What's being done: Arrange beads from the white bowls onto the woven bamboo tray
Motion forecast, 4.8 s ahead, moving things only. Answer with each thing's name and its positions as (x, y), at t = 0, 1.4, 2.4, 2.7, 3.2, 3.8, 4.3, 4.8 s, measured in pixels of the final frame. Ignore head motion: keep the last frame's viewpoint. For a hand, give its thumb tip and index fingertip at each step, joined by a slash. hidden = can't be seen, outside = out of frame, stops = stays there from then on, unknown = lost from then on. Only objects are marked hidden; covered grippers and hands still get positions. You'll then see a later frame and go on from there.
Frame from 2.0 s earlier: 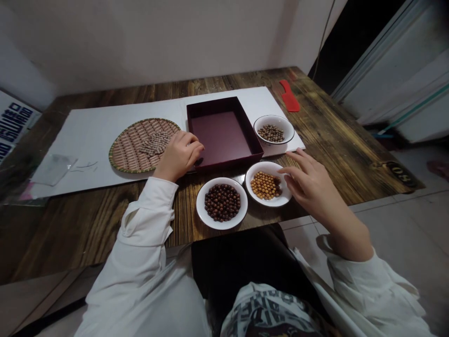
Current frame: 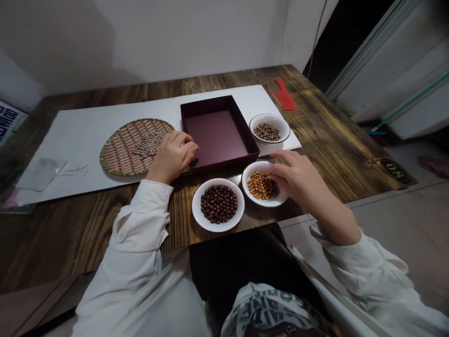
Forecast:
small yellow wooden bead: hidden hidden (277, 190) (276, 190) (276, 187) (274, 186) (275, 178) (261, 188)
right hand: (271, 172)/(268, 174) (265, 187)/(262, 190) (279, 187)/(279, 190) (280, 189)/(282, 193) (279, 183)/(279, 185) (277, 183)/(278, 187) (281, 176)/(276, 178) (263, 183)/(265, 186)

